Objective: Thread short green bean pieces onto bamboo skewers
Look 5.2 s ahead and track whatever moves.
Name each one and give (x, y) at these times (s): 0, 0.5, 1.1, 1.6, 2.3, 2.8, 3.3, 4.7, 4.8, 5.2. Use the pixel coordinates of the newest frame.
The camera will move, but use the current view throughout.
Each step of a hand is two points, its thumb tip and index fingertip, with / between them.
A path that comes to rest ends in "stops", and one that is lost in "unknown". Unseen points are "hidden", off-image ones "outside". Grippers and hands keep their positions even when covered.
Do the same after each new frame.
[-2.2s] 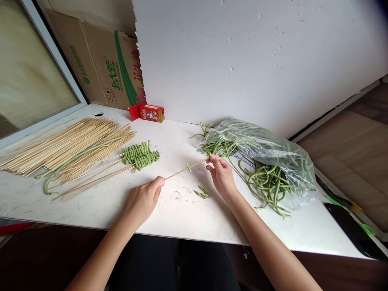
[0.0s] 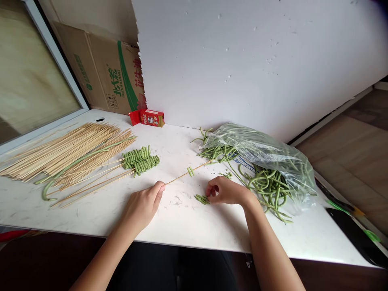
short green bean piece: (206, 198) (207, 183) (217, 159) (216, 159) (214, 160) stops
right hand: (211, 202)/(208, 199) (211, 185)/(209, 183) (218, 161)/(215, 158) (217, 161)/(215, 158) (215, 161)/(213, 161) (215, 161)/(214, 161) stops

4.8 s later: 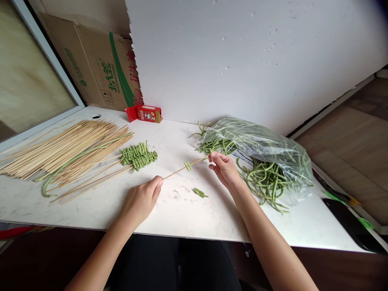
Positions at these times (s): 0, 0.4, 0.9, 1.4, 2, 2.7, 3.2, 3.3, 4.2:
short green bean piece: (210, 154) (210, 154) (211, 153) (211, 155) (210, 156) (209, 157) (202, 161) (202, 160) (193, 164)
right hand: (212, 154)/(211, 157) (211, 154)/(211, 158) (215, 153)/(211, 153) (212, 155)/(211, 158) (211, 157)/(211, 160) (210, 158)/(211, 162) (203, 161)/(204, 165) (202, 160)/(204, 165) (195, 166)/(194, 167)

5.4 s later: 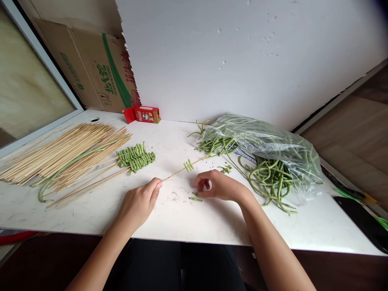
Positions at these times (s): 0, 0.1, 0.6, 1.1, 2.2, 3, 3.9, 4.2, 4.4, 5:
short green bean piece: (197, 192) (197, 190) (193, 186) (206, 157) hidden hidden (215, 153) stops
short green bean piece: (196, 199) (196, 199) (196, 199) (196, 199) (200, 218) (200, 184) stops
right hand: (203, 195)/(197, 191) (202, 195)/(196, 192) (197, 189)/(195, 188) (206, 159)/(205, 160) (208, 216)/(203, 216) unknown

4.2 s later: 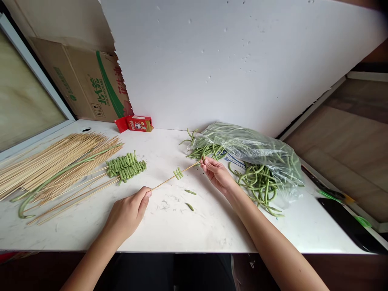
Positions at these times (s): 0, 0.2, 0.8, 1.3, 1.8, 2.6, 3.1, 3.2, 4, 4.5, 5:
right hand: (205, 162)/(204, 159) (204, 161)/(202, 161) (201, 163)/(199, 163) (201, 163)/(199, 164) (202, 162)/(200, 164) (200, 163)/(199, 165) stops

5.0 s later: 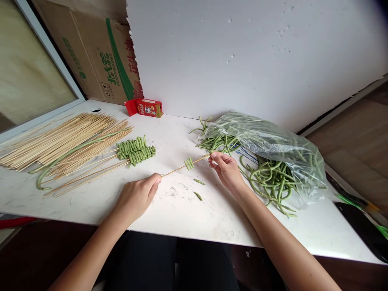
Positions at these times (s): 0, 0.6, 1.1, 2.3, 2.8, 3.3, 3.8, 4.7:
short green bean piece: (210, 154) (210, 155) (199, 161) (196, 161) stops
short green bean piece: (199, 181) (199, 181) (199, 181) (198, 178) (217, 153) (219, 153) (217, 154) (216, 154)
right hand: (212, 154)/(211, 158) (211, 155)/(209, 159) (201, 159)/(201, 164) (200, 181)/(199, 180) (219, 153)/(215, 153) (221, 151)/(216, 151) (218, 153)/(212, 153) (217, 153)/(212, 153)

